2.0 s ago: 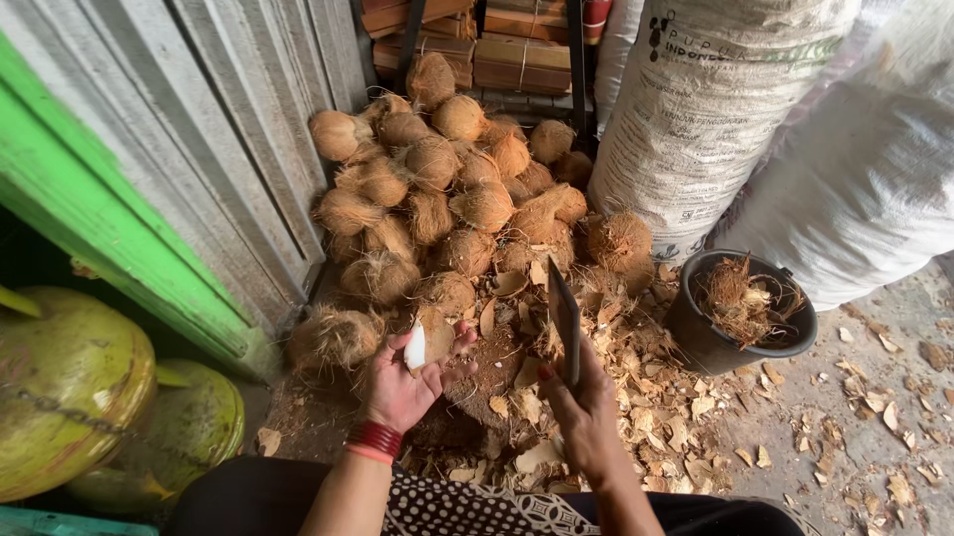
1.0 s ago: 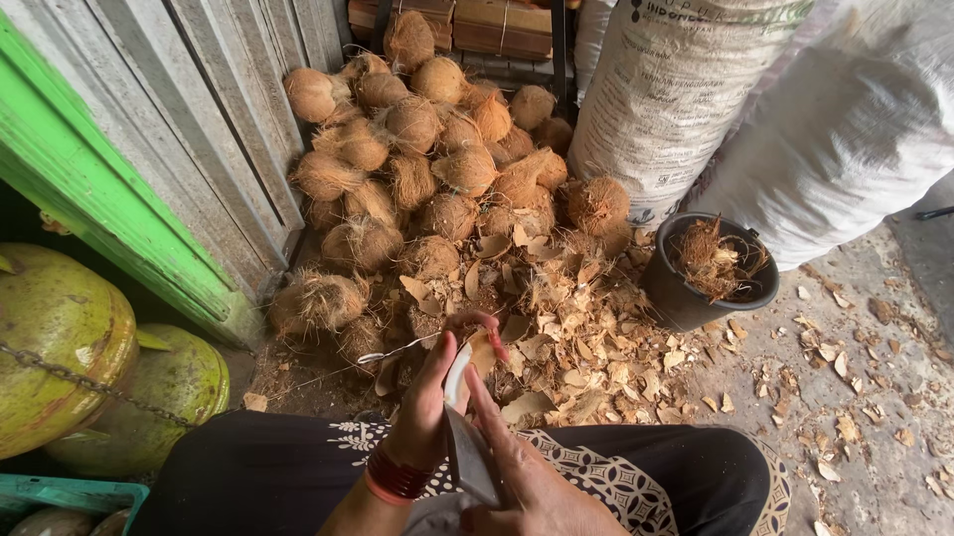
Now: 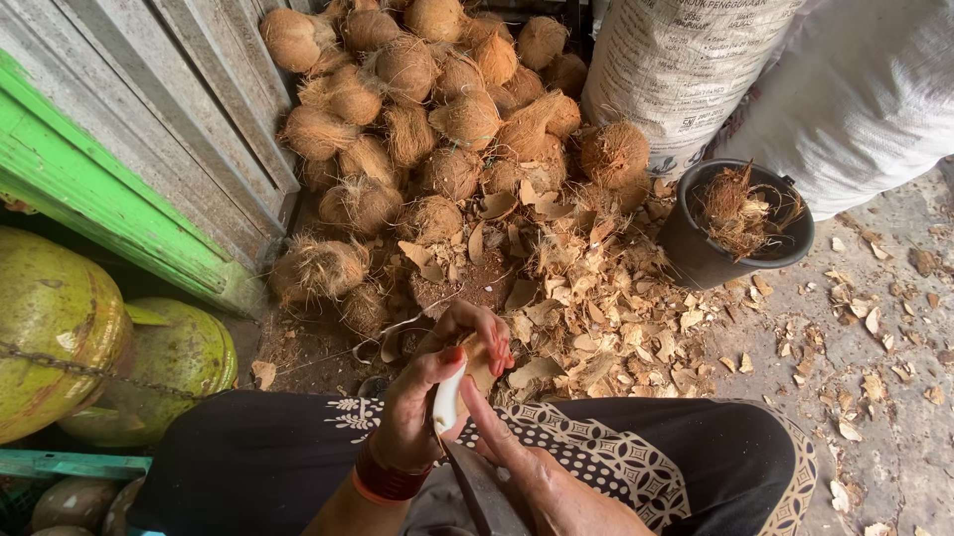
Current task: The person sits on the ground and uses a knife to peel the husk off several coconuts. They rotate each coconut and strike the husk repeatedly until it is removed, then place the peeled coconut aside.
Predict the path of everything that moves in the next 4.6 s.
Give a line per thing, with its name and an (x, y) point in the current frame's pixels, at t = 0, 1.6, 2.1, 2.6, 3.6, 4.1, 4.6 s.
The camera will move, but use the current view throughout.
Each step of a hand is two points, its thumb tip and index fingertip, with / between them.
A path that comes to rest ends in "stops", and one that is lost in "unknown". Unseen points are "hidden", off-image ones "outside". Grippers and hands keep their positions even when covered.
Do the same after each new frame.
cleaver with wooden handle: (477, 491) (511, 403) (517, 414) (590, 313) (628, 297) (588, 284) (576, 200)
small coconut piece with white flesh: (459, 390) (488, 333) hidden hidden hidden hidden hidden
fibrous brown coconut: (359, 205) (359, 205) (359, 205) (359, 205) (358, 192) (370, 225) (445, 313)
left hand: (451, 358)/(480, 352) (461, 307)/(494, 298) (64, 440)/(38, 434) unknown
right hand: (483, 478)/(468, 381) (489, 418)/(504, 308) (515, 448)/(510, 430) (580, 371)/(571, 361) (617, 320)/(607, 321) (589, 333)/(576, 332) (545, 324)/(544, 308)

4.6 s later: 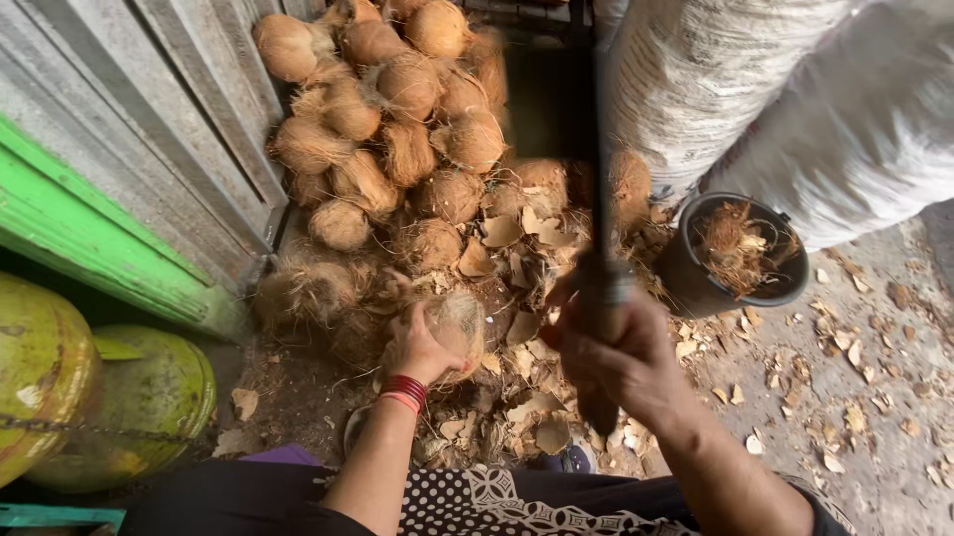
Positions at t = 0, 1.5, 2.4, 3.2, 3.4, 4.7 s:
cleaver with wooden handle: (593, 223) (491, 336) (497, 321) (590, 317) (479, 334) (460, 345)
fibrous brown coconut: (444, 331) (439, 319) (429, 315) (432, 306) (431, 302) (406, 316)
left hand: (462, 368)/(417, 304) (444, 299)/(413, 291) (442, 342)/(409, 277) (442, 335)/(429, 275) (443, 343)/(428, 283) (426, 336)/(402, 285)
right hand: (561, 350)/(560, 333) (502, 402)/(497, 403) (500, 365)/(499, 366) (490, 356)/(497, 353) (474, 394)/(471, 393) (461, 374)/(458, 380)

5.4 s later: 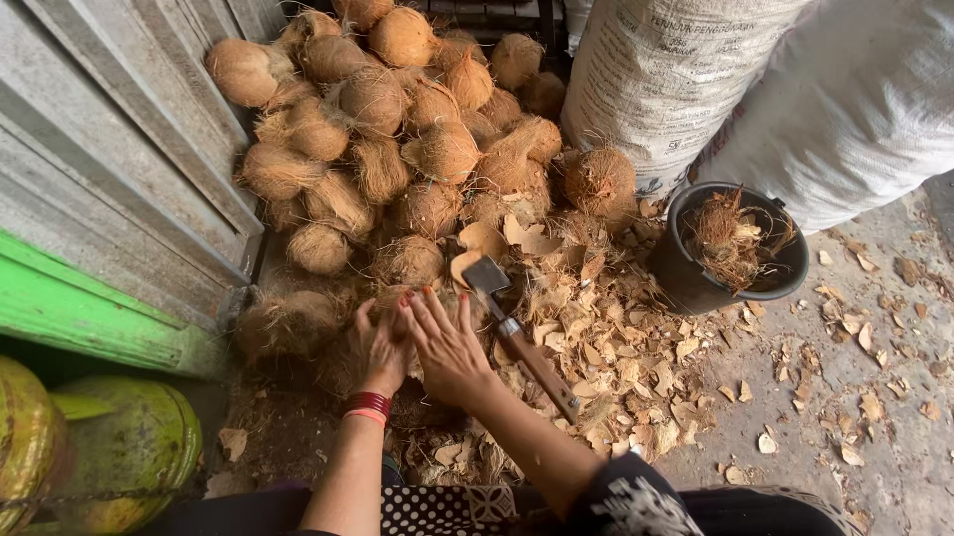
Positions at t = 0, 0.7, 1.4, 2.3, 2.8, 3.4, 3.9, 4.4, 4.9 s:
cleaver with wooden handle: (510, 328) (510, 328) (510, 328) (498, 308) (480, 353) (418, 385) (447, 386) (434, 378) (431, 367)
fibrous brown coconut: (405, 331) (422, 311) (415, 289) (377, 316) (385, 354) (391, 344) (397, 346) stops
left hand: (423, 328)/(400, 301) (444, 296)/(429, 275) (436, 272)/(437, 260) (396, 335)/(354, 293) (395, 396)/(368, 326) (423, 377)/(378, 318) stops
right hand: (437, 355)/(407, 297) (441, 348)/(456, 352) (488, 403)/(491, 403) (518, 351)/(510, 327) (483, 401)/(488, 396) (453, 426)/(437, 415) (466, 434)/(458, 437) (459, 430)/(453, 430) (460, 417)/(449, 415)

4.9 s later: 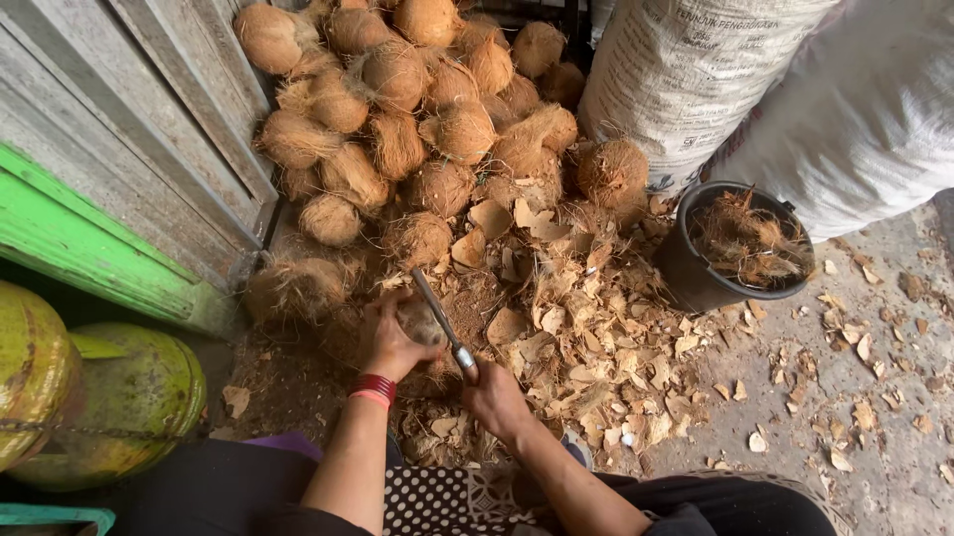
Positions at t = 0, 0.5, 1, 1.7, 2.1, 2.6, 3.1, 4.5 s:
cleaver with wooden handle: (450, 337) (484, 342) (476, 329) (461, 321) (446, 331) (458, 336) (460, 324) (455, 351)
right hand: (473, 390)/(462, 388) (488, 390)/(484, 394) (475, 392)/(473, 390) (476, 393)/(474, 387) (467, 392)/(458, 388) (472, 391)/(468, 388) (472, 388)/(469, 387) (468, 399)/(462, 403)

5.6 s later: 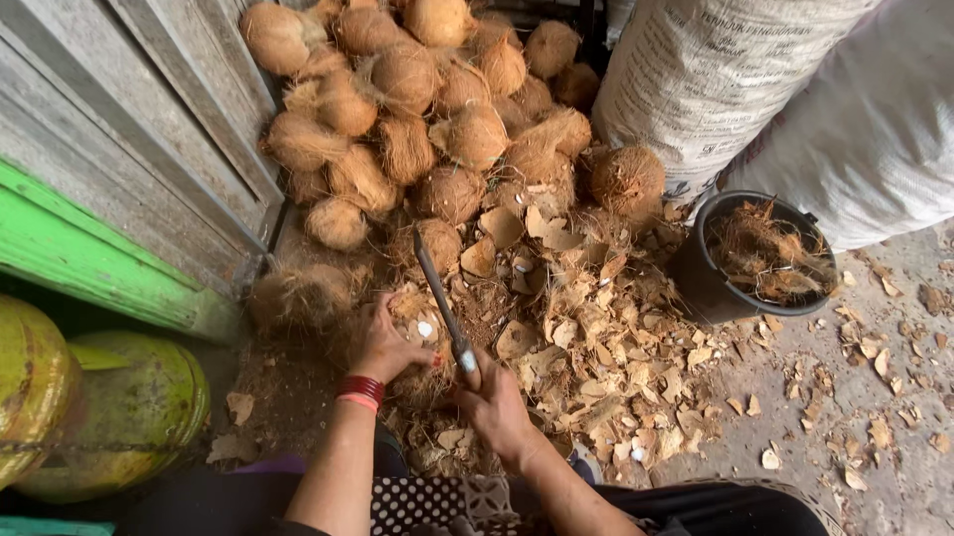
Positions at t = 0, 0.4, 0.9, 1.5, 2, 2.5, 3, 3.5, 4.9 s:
cleaver with wooden handle: (453, 328) (449, 355) (447, 354) (477, 344) (463, 345) (419, 344) (403, 367) (483, 343) (446, 344)
fibrous brown coconut: (416, 323) (391, 351) (395, 344) (397, 337) (406, 333) (398, 332) (396, 344) (393, 348) (406, 340)
left hand: (434, 364)/(391, 296) (409, 352)/(376, 317) (417, 361)/(389, 313) (410, 358)/(390, 298) (410, 363)/(390, 297) (418, 353)/(384, 288) (418, 366)/(377, 305) (413, 349)/(369, 307) (417, 369)/(395, 318)
right hand: (472, 401)/(466, 393) (462, 414)/(456, 409) (462, 408)/(449, 396) (470, 398)/(465, 397) (477, 398)/(469, 386) (452, 404)/(449, 401) (448, 428)/(443, 420) (480, 391)/(479, 385) (463, 424)/(465, 417)

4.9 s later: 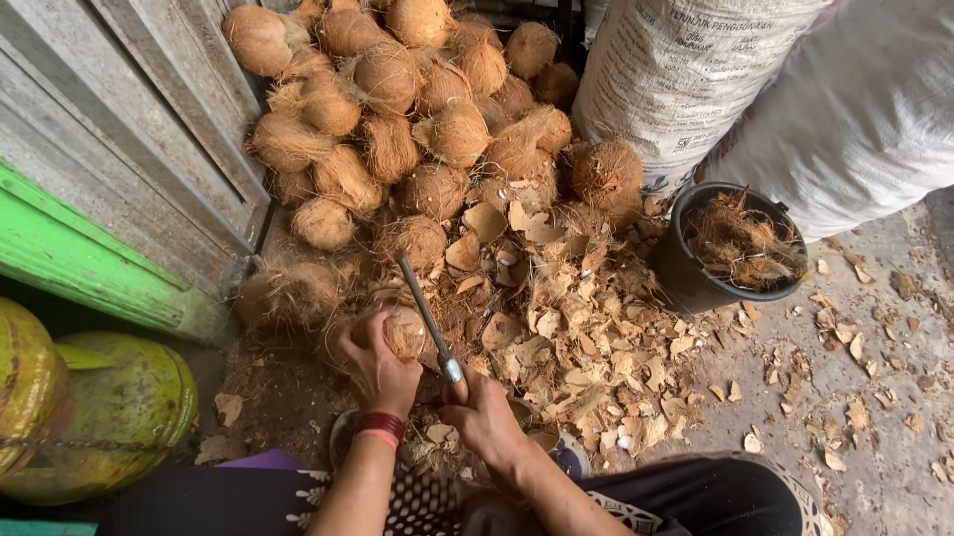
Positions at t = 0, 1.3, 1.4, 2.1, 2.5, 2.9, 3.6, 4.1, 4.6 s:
cleaver with wooden handle: (437, 338) (458, 350) (451, 346) (449, 331) (463, 346) (457, 321) (425, 357) (423, 341) (453, 293)
fibrous brown coconut: (396, 335) (400, 332) (399, 327) (392, 325) (398, 326) (396, 333) (379, 339) (383, 329) (383, 319)
left hand: (408, 364)/(385, 314) (403, 368)/(399, 311) (407, 364)/(393, 311) (420, 349)/(369, 303) (410, 364)/(390, 301) (407, 367)/(400, 313) (401, 355)/(365, 306) (401, 346)/(376, 296) (403, 332)/(378, 291)
right hand: (454, 416)/(457, 410) (450, 406)/(452, 397) (455, 409)/(458, 399) (450, 397)/(452, 394) (464, 390)/(462, 388) (466, 387)/(458, 381) (447, 405)/(441, 399) (438, 398)/(432, 386) (445, 377)/(452, 369)

